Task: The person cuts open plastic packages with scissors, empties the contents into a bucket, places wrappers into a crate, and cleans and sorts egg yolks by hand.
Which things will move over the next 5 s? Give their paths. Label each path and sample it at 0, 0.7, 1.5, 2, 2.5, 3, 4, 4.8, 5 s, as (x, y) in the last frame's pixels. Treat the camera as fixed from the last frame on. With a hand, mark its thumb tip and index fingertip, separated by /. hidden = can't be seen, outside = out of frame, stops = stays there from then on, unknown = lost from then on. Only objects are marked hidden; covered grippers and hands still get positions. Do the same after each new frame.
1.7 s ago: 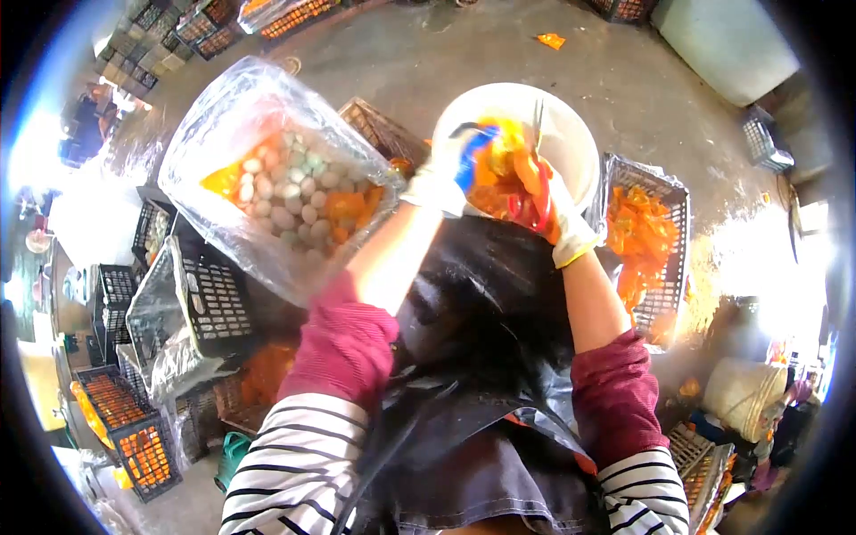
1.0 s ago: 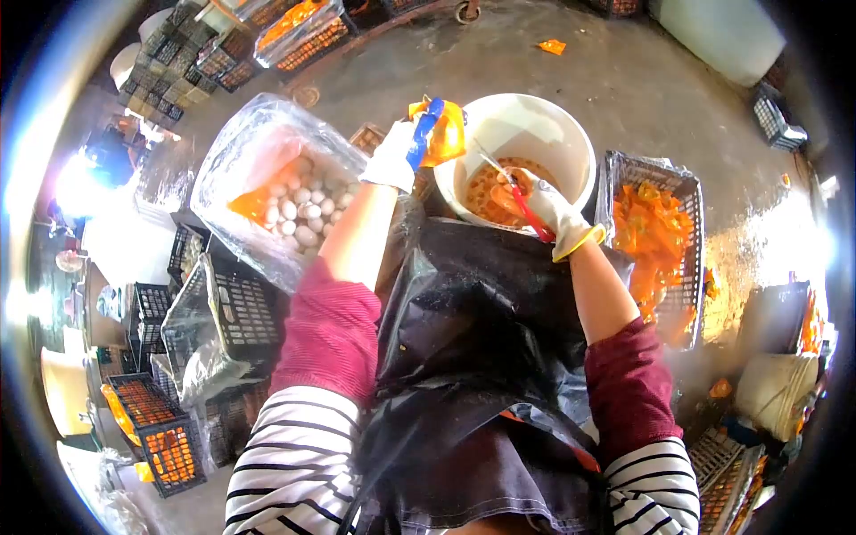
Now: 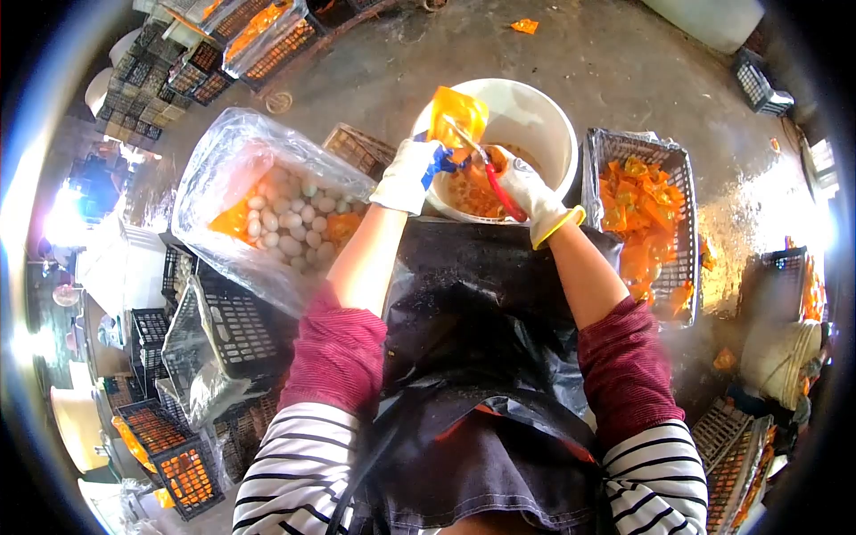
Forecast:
red-handled scissors: (488, 169) (492, 165) (501, 164) (546, 149) (564, 161) (515, 155) (531, 156) (538, 154) (546, 154)
orange plastic packet: (457, 116) (458, 121) (473, 120) (525, 87) hidden hidden hidden hidden hidden
orange plastic packet: hidden hidden hidden hidden (303, 245) (303, 245) (293, 276) (286, 374) (295, 378)
left hand: (446, 144)/(450, 140) (440, 136)/(442, 134) (470, 120)/(464, 112) (341, 206)/(342, 193) (314, 276)/(303, 263) (373, 228)/(354, 210) (296, 270)/(302, 262) (275, 364)/(275, 361) (303, 380)/(305, 381)
right hand: (475, 171)/(480, 162) (476, 163)/(476, 164) (491, 159)/(492, 161) (534, 126)/(526, 123) (578, 131)/(535, 127) (509, 128)/(490, 136) (529, 130)/(507, 136) (517, 156)/(516, 140) (533, 143)/(522, 142)

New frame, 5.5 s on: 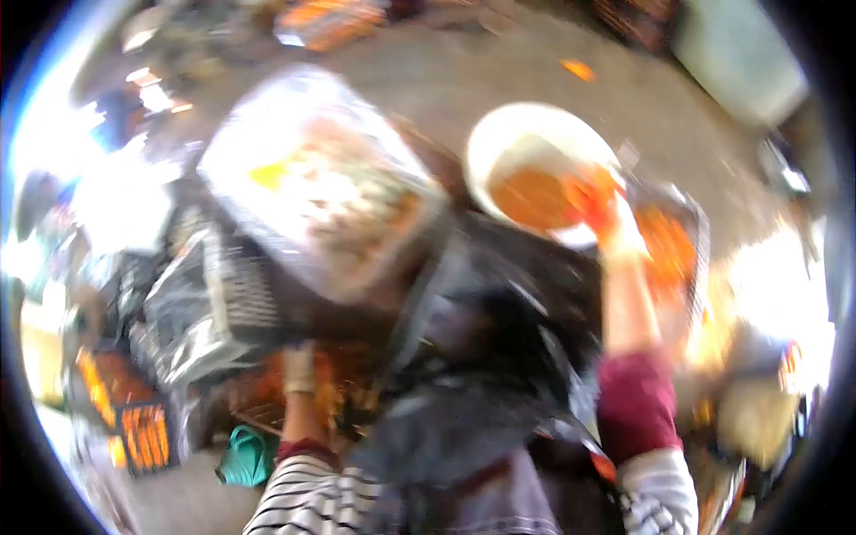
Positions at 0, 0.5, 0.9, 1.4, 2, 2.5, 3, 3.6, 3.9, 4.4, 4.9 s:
red-handled scissors: (605, 187) (604, 179) (613, 179) (617, 184) (607, 176) (606, 176) (605, 177) (604, 184) (610, 184) (699, 194) (657, 381)
left hand: (310, 341)/(310, 344) (336, 334)/(331, 329) (343, 346)/(342, 342) (350, 353)/(353, 354) (368, 356)/(368, 354) (362, 354)/(364, 353) (362, 354)/(362, 352) (351, 347)/(350, 347) (353, 348)/(352, 348) (322, 269)/(320, 253) (411, 184)/(407, 165)
right hand: (596, 178)/(588, 169) (596, 171)/(582, 167) (606, 171)/(590, 166) (610, 174)/(597, 171) (601, 170)/(589, 163) (599, 171)/(588, 164) (601, 172)/(589, 166) (602, 168)/(588, 171) (601, 170)/(588, 168) (695, 199)/(683, 182) (672, 376)/(667, 371)

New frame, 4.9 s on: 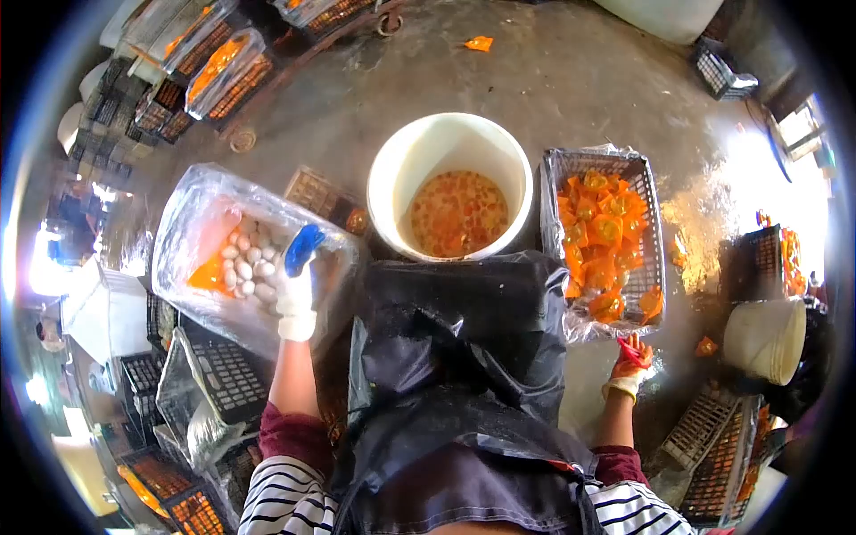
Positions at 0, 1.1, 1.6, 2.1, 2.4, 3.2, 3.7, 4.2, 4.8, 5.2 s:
red-handled scissors: (634, 350) (624, 207) (571, 140) (598, 121) (585, 128) (539, 139) (536, 164) (538, 172) (544, 187) (542, 188)
white plastic bucket: (451, 189) (453, 192) (451, 188) (449, 198) (447, 190) (450, 198) (455, 200) stops
lined black crate of orange wrappers: (605, 241) (562, 123) (509, 78) (514, 86) (509, 85) (451, 69) stops
left hand: (307, 258)/(298, 240) (393, 161)/(382, 147) (392, 157)/(384, 143) (390, 166)/(384, 155) (393, 158)/(385, 145) (391, 170)/(384, 156) (388, 165)/(377, 153) (389, 166)/(379, 155) (395, 167)/(386, 156) (397, 163)/(391, 153)
right hand: (648, 343)/(642, 337) (621, 193)/(620, 196) (565, 123)/(560, 125) (590, 112)/(594, 112) (575, 115)/(577, 113) (526, 133)/(521, 138) (527, 163)/(526, 159) (533, 160)/(527, 162) (541, 178)/(533, 180) (540, 177)/(531, 183)

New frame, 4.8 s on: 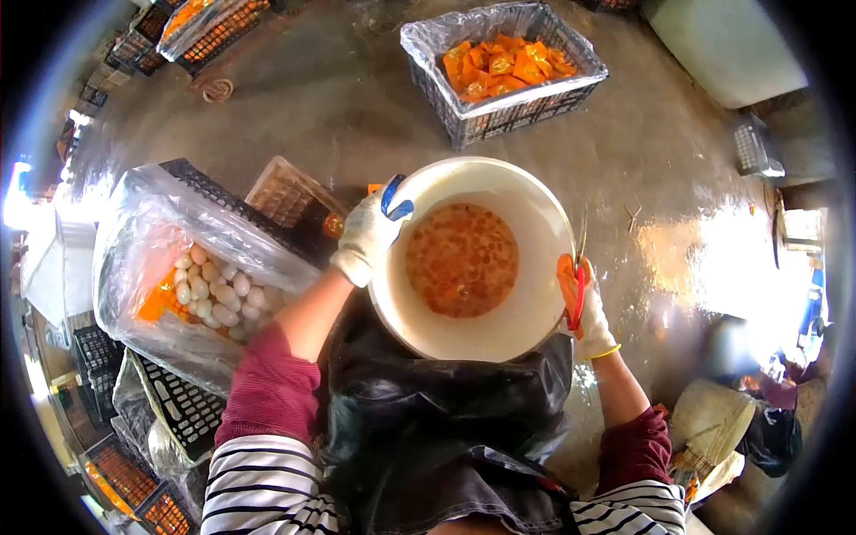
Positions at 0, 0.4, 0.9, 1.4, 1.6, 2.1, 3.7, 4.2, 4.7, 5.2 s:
red-handled scissors: (579, 270) (580, 277) (566, 142) (457, 110) (522, 155) (617, 290) (530, 288) (279, 203) (404, 55) (632, 123)
lined black crate of orange wrappers: (502, 71) (502, 71) (502, 71) (502, 70) (516, 97) (613, 202) hidden hidden hidden (583, 467)
plastic-lined crate of eggs: (207, 278) (207, 278) (207, 278) (207, 278) (207, 278) (207, 278) (229, 269) (236, 281) (314, 120) (528, 79)
brown plastic crate: (294, 201) (294, 201) (294, 201) (294, 201) (294, 201) (294, 201) (294, 201) (269, 201) (244, 201) (412, 96)
left hand: (409, 206)/(399, 182) (415, 205)/(407, 183) (415, 204)/(406, 183) (415, 201)/(406, 178) (415, 202)/(406, 180) (407, 211)/(398, 182) (236, 358)/(241, 348) (238, 342)/(249, 333) (277, 167)/(292, 163) (474, 109)/(474, 120)
right hand: (581, 261)/(568, 252) (583, 266)/(568, 262) (571, 138)/(556, 140) (467, 112)/(472, 106) (523, 150)/(529, 140) (614, 285)/(620, 284) (532, 289)/(514, 259) (274, 210)/(281, 185) (397, 55)/(408, 46) (621, 112)/(621, 114)

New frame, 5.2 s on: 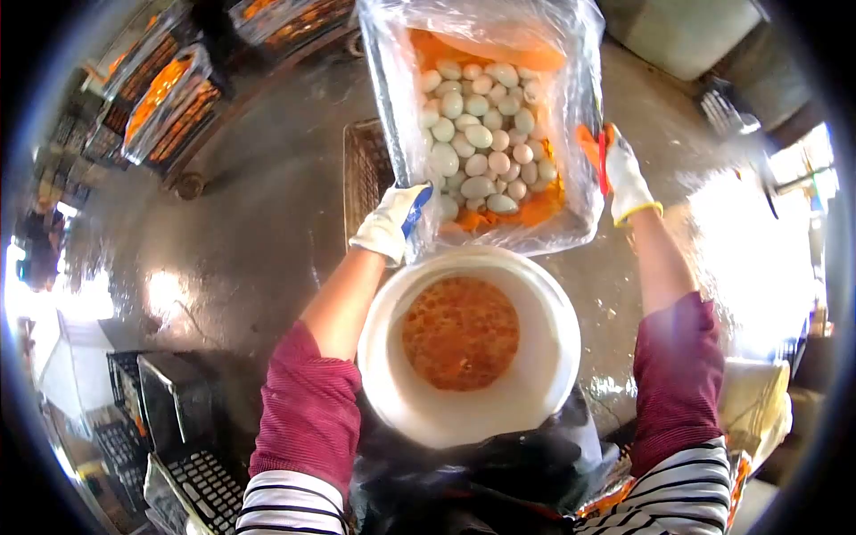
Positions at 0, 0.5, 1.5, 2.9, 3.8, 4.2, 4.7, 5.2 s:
red-handled scissors: (602, 147) (689, 308) (662, 483) outside outside outside outside outside
white plastic bucket: (468, 345) (477, 347) (466, 333) (474, 339) (532, 412) (509, 373) (502, 367) (492, 371)
lined black crate of orange wrappers: (629, 492) (629, 492) (629, 492) (629, 492) (630, 490) (604, 478) stops
plastic-lined crate of eggs: (484, 127) (643, 223) (688, 405) stops
brown plastic crate: (370, 174) (510, 195) (618, 370) (620, 359) stops
left hand: (431, 183)/(435, 192) (481, 351)/(483, 326) (486, 442)/(487, 427) (456, 403)/(468, 387) (526, 484)/(542, 467) (466, 441)/(478, 416) (433, 430)/(455, 398) (427, 433)/(450, 408)
right hand: (587, 139)/(588, 140) (691, 290)/(687, 291) (669, 477)/(667, 473) outside outside outside outside outside

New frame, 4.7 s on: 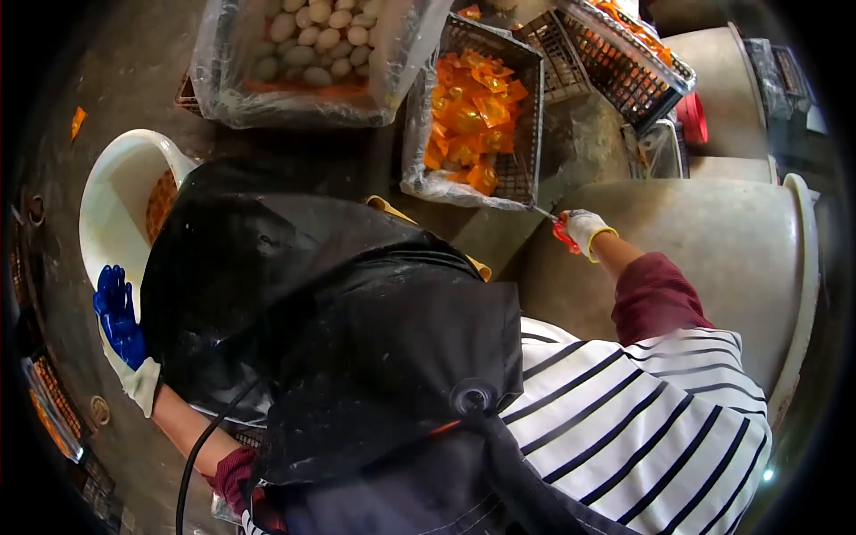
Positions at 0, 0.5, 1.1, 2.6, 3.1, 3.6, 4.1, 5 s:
red-handled scissors: (558, 223) (541, 215) hidden hidden hidden hidden hidden hidden
white plastic bucket: (142, 211) (130, 225) (128, 222) (120, 245) stops
pale egg: hidden hidden hidden (138, 142) (113, 187) (91, 279) (90, 276) (96, 274)
left hand: (98, 300)/(108, 269) (97, 307)/(104, 278) (105, 304)/(106, 280) (95, 298)/(91, 280) (98, 290)/(95, 274) (96, 274)/(94, 262) (80, 294)/(82, 282) (86, 283)/(92, 268)
right hand: (563, 229)/(565, 235) (549, 208)/(544, 203) (306, 21)/(307, 9) (138, 148)/(130, 136) (107, 180)/(116, 184) (90, 268)/(84, 257) (95, 260)/(98, 249) (108, 260)/(114, 252)

